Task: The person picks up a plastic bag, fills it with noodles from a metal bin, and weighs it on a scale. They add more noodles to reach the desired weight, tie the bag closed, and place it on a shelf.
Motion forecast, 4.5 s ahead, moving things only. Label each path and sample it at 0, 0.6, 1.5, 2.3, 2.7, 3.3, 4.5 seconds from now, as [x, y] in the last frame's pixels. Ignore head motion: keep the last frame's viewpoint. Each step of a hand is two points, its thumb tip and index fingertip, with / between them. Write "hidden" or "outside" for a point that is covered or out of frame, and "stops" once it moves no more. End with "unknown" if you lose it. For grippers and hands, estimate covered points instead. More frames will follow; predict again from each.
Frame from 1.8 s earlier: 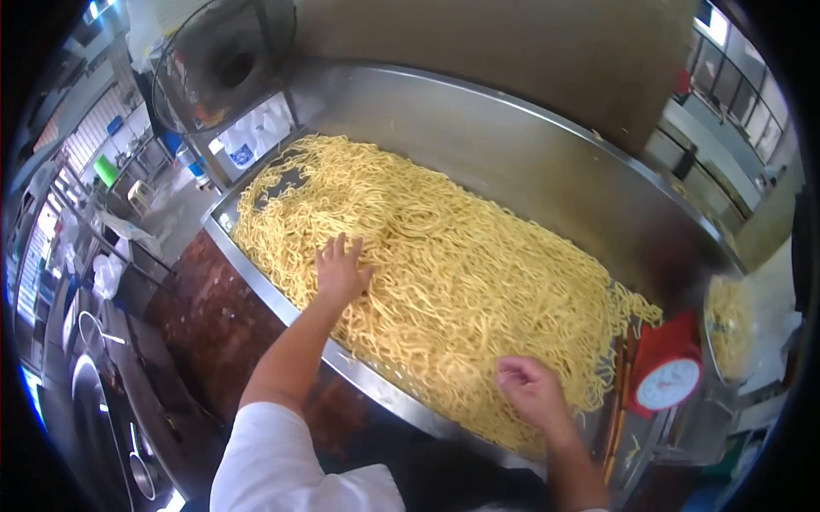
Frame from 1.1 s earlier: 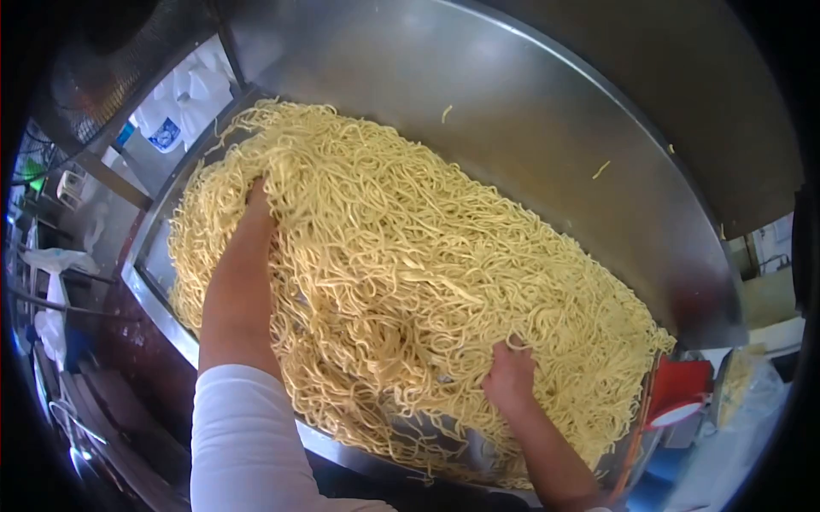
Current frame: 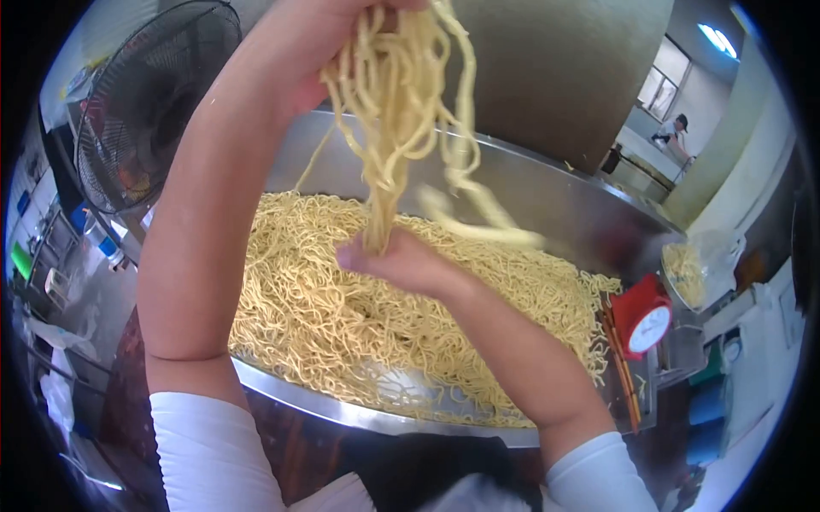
handful of yellow noodles: [395, 102] [439, 299] [551, 254] [561, 290] [506, 321] [588, 315] [777, 266]
left hand: [401, 5]/[406, 5] [431, 310]/[438, 295] [288, 245]/[292, 260] [489, 346]/[499, 348] [491, 311]/[483, 300] [492, 354]/[490, 346] [726, 258]/[720, 258]
right hand: [337, 253]/[348, 252] [413, 311]/[418, 288] [537, 245]/[532, 226] [574, 264]/[571, 258] [489, 321]/[484, 306] [589, 294]/[593, 283] [788, 243]/[784, 236]

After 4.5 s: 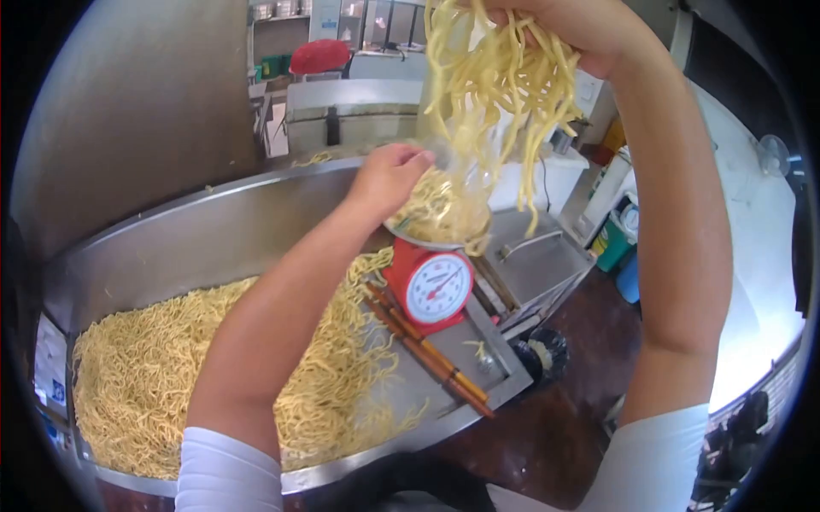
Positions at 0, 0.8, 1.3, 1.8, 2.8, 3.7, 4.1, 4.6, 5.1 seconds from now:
handful of yellow noodles: [500, 77] [455, 113] [437, 173] hidden hidden hidden hidden hidden hidden
small handful of yellow noodles: hidden hidden hidden hidden hidden hidden [150, 350] [78, 344] [188, 333]
left hand: [428, 152]/[428, 159] [418, 110]/[419, 112] [408, 98]/[414, 103] [414, 124]/[409, 124] [137, 457]/[141, 454] [132, 417]/[132, 415] [81, 387]/[85, 389] [69, 341]/[70, 334] [163, 355]/[170, 347]
right hand: [481, 2]/[468, 6] [453, 86]/[437, 87] [456, 177]/[450, 167] [456, 158]/[452, 159] [179, 346]/[183, 344] [139, 375]/[146, 373] [148, 347]/[143, 345] [77, 331]/[76, 335] [181, 311]/[180, 318]

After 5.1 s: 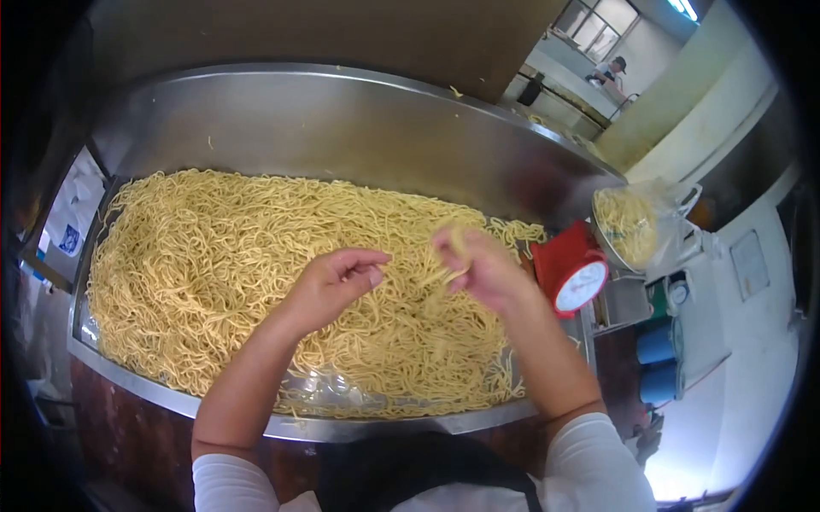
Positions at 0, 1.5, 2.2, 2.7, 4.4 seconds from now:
small handful of yellow noodles: [448, 262] [499, 236] [482, 308] [504, 286] [731, 171]
left hand: [380, 276]/[382, 264] [633, 55]/[583, 50] [498, 259]/[489, 257] [416, 297]/[431, 301] [705, 173]/[691, 179]
right hand: [449, 232]/[435, 237] [433, 354]/[431, 344] [472, 307]/[459, 291] [538, 255]/[533, 246] [769, 146]/[765, 146]

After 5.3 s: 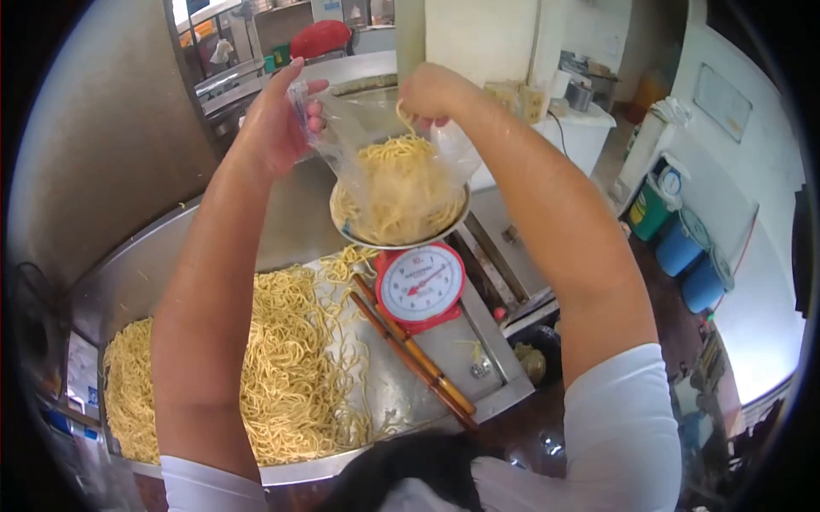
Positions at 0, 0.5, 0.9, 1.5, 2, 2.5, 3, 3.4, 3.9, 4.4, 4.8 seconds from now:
clear plastic bag of noodles: [401, 186] [403, 184] [402, 184] [400, 182] [400, 181] [407, 175] [339, 207] [289, 442] [303, 440] [300, 442] [309, 445]
loose noodle strand: [405, 118] [382, 88] [323, 29] [101, 274] hidden hidden hidden hidden hidden hidden hidden
left hand: [303, 60]/[330, 81] [333, 97]/[303, 71] [308, 24]/[330, 26] [80, 258]/[81, 262] [236, 374]/[233, 361] [250, 433]/[247, 418] [214, 458]/[193, 418] [259, 442]/[250, 428] [245, 440]/[245, 433] [256, 450]/[243, 439] [255, 444]/[248, 441]
right hand: [416, 108]/[415, 115] [384, 60]/[375, 61] outside [411, 67]/[418, 67] [441, 105]/[455, 117] [414, 59]/[418, 75] outside [196, 423]/[207, 428] [290, 475]/[273, 434] [263, 441]/[263, 434] [292, 419]/[289, 419]

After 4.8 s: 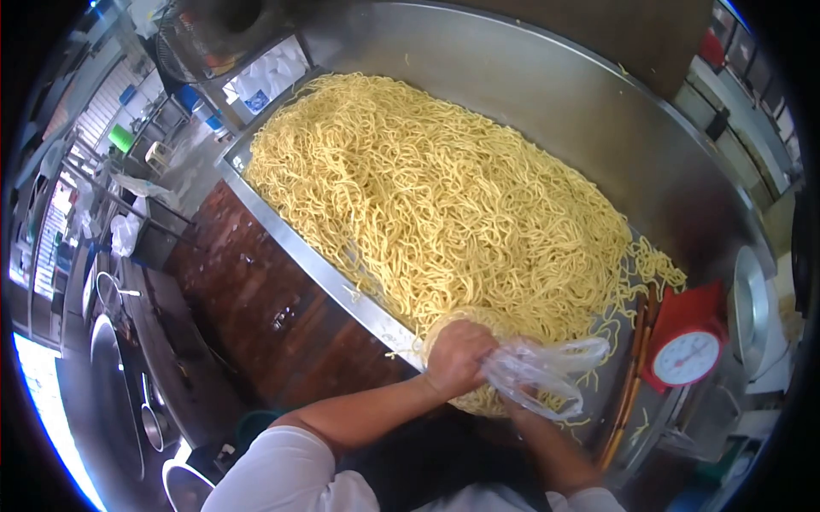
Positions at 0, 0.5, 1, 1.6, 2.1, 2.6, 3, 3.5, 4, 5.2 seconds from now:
clear plastic bag of noodles: [484, 364] [498, 367] [487, 364] [486, 366] [476, 371] [485, 372] [487, 365] [497, 374] [503, 382] [484, 362]
left hand: [497, 356]/[492, 347] [507, 322]/[511, 305] [506, 349]/[509, 310] [506, 349]/[517, 316] [507, 348]/[513, 319] [513, 346]/[518, 322] [508, 364]/[518, 347] [505, 355]/[496, 352] [508, 359]/[509, 353] [494, 361]/[490, 367]
right hand: [531, 351]/[524, 346] [512, 329]/[511, 323] [535, 302]/[520, 300] [502, 371]/[505, 351] [495, 363]/[507, 338] [507, 369]/[514, 358] [528, 351]/[509, 357] [515, 372]/[520, 362] [518, 373]/[526, 369] [502, 364]/[507, 356]

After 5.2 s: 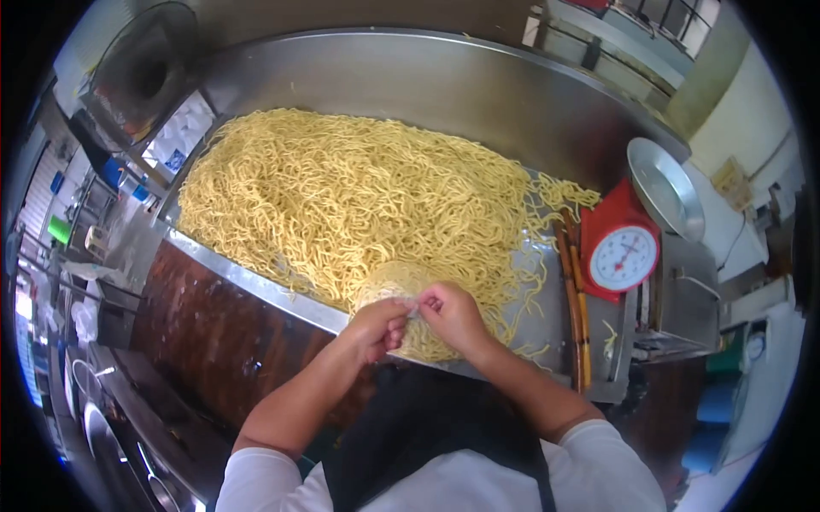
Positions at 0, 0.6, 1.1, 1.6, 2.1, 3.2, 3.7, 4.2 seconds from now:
clear plastic bag of noodles: [404, 307] [404, 306] [407, 307] [410, 306] [411, 315] [402, 314] [401, 321] [386, 395]
left hand: [412, 303]/[411, 310] [414, 303]/[414, 308] [415, 291]/[410, 299] [424, 299]/[426, 280] [417, 314]/[429, 297] [431, 291]/[426, 289] [437, 303]/[428, 299] [368, 344]/[369, 362]
right hand: [421, 304]/[423, 296] [415, 306]/[421, 303] [411, 316]/[410, 327] [428, 276]/[426, 289] [437, 286]/[436, 299] [441, 296]/[432, 308] [479, 336]/[474, 344] [474, 327]/[474, 333]

